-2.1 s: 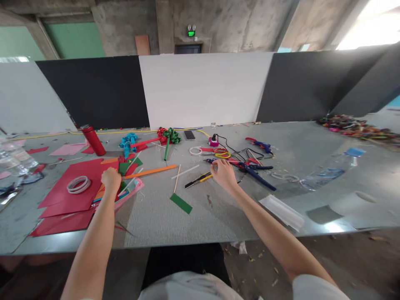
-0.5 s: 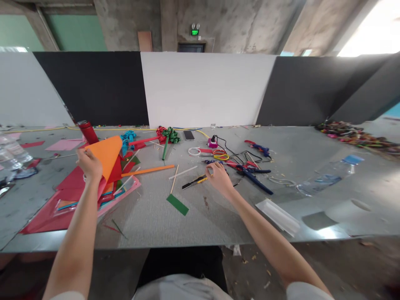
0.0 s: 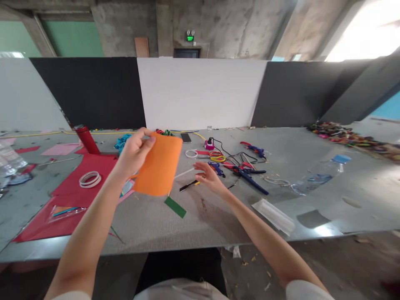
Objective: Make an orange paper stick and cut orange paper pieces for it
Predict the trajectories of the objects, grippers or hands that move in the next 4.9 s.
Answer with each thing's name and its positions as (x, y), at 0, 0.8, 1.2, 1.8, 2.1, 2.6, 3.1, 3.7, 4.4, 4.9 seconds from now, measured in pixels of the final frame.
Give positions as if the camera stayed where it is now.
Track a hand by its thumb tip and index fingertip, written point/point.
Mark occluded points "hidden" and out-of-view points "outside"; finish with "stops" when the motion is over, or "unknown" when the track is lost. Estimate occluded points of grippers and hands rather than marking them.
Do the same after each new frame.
orange paper sheet: (159, 166) (177, 187) (180, 186) (179, 185) (181, 184) (178, 170) (179, 171) (177, 176) (178, 181) (185, 185)
left hand: (153, 138)/(151, 141) (151, 165)/(150, 168) (151, 164)/(151, 167) (150, 164)/(149, 168) (154, 165)/(152, 171) (152, 166)/(149, 173) unknown
right hand: (197, 176)/(195, 165) (200, 171)/(200, 167) (203, 167)/(201, 166) (205, 166)/(202, 166) (207, 165)/(204, 164) (205, 165)/(202, 165) (209, 167)/(203, 166) (180, 204)/(168, 199) (189, 188)/(186, 175) (197, 175)/(194, 171)

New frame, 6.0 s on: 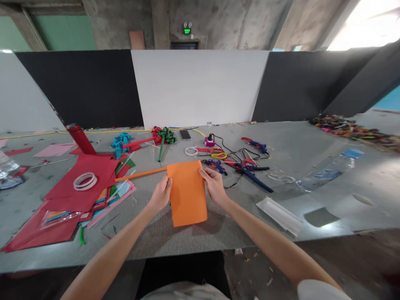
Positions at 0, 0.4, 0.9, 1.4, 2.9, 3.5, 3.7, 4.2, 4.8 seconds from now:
orange paper sheet: (187, 193) (192, 198) (201, 237) (203, 242) (176, 171) (175, 165) (173, 165) (176, 162) (179, 163)
left hand: (173, 178)/(173, 186) (178, 182)/(180, 185) (182, 186)/(178, 196) (185, 193)/(179, 201) (152, 165)/(162, 172) (169, 177)/(167, 176) (163, 173)/(163, 175) (169, 176)/(168, 174) (172, 177)/(171, 175)
right hand: (200, 170)/(196, 173) (201, 168)/(198, 172) (181, 197)/(186, 203) (180, 202)/(185, 207) (195, 171)/(195, 178) (192, 174)/(191, 179) (188, 177)/(188, 181) (191, 175)/(190, 177) (193, 173)/(194, 182)

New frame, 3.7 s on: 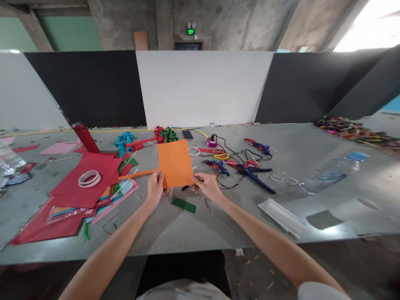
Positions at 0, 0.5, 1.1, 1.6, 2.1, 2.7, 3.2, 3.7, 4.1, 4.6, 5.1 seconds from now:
orange paper sheet: (176, 164) (178, 162) (182, 162) (186, 167) (188, 170) (188, 176) (212, 156) (211, 157) (186, 191) (168, 220) (167, 219)
green paper strip: (184, 204) (184, 204) (184, 204) (184, 204) (184, 204) (184, 204) (184, 204) (184, 204) (194, 207) (203, 208) (208, 210)
thin white stick: (171, 192) (171, 192) (171, 192) (171, 192) (171, 192) (171, 192) (171, 192) (173, 171) (170, 172) (166, 174) (166, 174)
left hand: (165, 173)/(166, 174) (172, 176)/(170, 173) (174, 176)/(173, 174) (177, 179)/(176, 175) (177, 180)/(177, 177) (168, 177)/(171, 175) (180, 194)/(187, 190) (163, 188)/(174, 183) (159, 176)/(164, 172) (170, 181)/(174, 175) (175, 186)/(178, 179)
right hand: (190, 177)/(190, 180) (193, 175)/(192, 177) (195, 173)/(196, 181) (198, 171)/(210, 180) (201, 169)/(209, 179) (202, 169)/(201, 176) (222, 160)/(217, 165) (222, 159)/(216, 163) (192, 179)/(198, 188) (179, 199)/(183, 205) (215, 214)/(210, 206)

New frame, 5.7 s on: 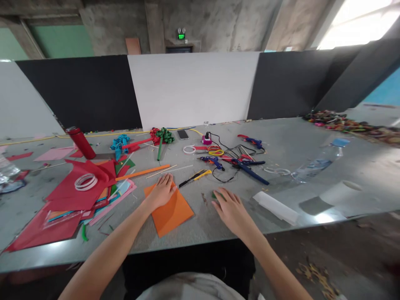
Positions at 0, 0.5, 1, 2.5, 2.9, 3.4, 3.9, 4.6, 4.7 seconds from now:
orange paper sheet: (169, 209) (166, 207) (167, 207) (167, 205) (165, 201) (165, 198) stops
green paper strip: (216, 201) (224, 198) stops
yellow and black utility knife: (196, 178) (196, 178) (196, 178) (206, 188) (220, 202) (216, 219) (212, 220) (205, 219) (205, 218)
left hand: (175, 188)/(174, 176) (178, 189)/(175, 175) (178, 190)/(175, 176) (182, 200)/(184, 188) (184, 219)/(189, 203) (185, 208)/(188, 207) (184, 206)/(183, 208) (186, 206)/(185, 207) (187, 206)/(186, 208)
right hand: (214, 201)/(211, 193) (179, 223)/(177, 206) (186, 238)/(183, 217) (207, 190)/(207, 188) (222, 205)/(217, 202) (217, 223)/(214, 220) (214, 225)/(211, 224) (210, 223)/(203, 215) (210, 221)/(203, 214)

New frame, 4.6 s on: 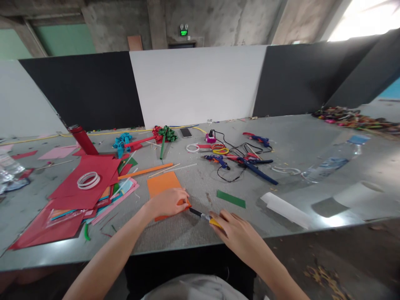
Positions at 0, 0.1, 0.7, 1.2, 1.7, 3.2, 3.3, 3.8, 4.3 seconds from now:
yellow and black utility knife: (210, 220) (210, 219) (210, 221) (203, 219) (204, 221) (204, 223) (205, 222) (203, 221) (202, 211)
left hand: (190, 206)/(189, 207) (191, 206)/(189, 208) (185, 197)/(188, 200) (189, 195)/(182, 179) (197, 208)/(186, 182) (196, 207)/(186, 181) (196, 207)/(186, 182) (195, 211)/(189, 183) (195, 216)/(191, 184)
right hand: (215, 224)/(208, 216) (215, 222)/(207, 215) (213, 223)/(207, 214) (210, 227)/(200, 220) (211, 229)/(199, 219) (215, 237)/(205, 220) (216, 237)/(206, 220) (215, 234)/(204, 218) (211, 222)/(202, 207)

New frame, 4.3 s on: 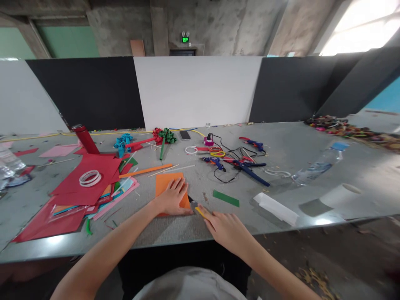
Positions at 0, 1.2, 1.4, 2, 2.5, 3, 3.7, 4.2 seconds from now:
yellow and black utility knife: (199, 209) (193, 194) (192, 192) (189, 185) (189, 184) (188, 181) (190, 171) (190, 175)
left hand: (192, 214)/(189, 184) (181, 186)/(184, 177) (181, 186)/(185, 176) (180, 186)/(185, 176) (180, 186)/(184, 177) (180, 186)/(185, 176) (176, 185)/(179, 169) (177, 186)/(180, 168)
right hand: (207, 219)/(199, 205) (200, 201)/(193, 191) (199, 198)/(192, 188) (193, 188)/(189, 180) (192, 188)/(188, 180) (192, 186)/(189, 178) (185, 174)/(182, 170) (185, 178)/(188, 178)

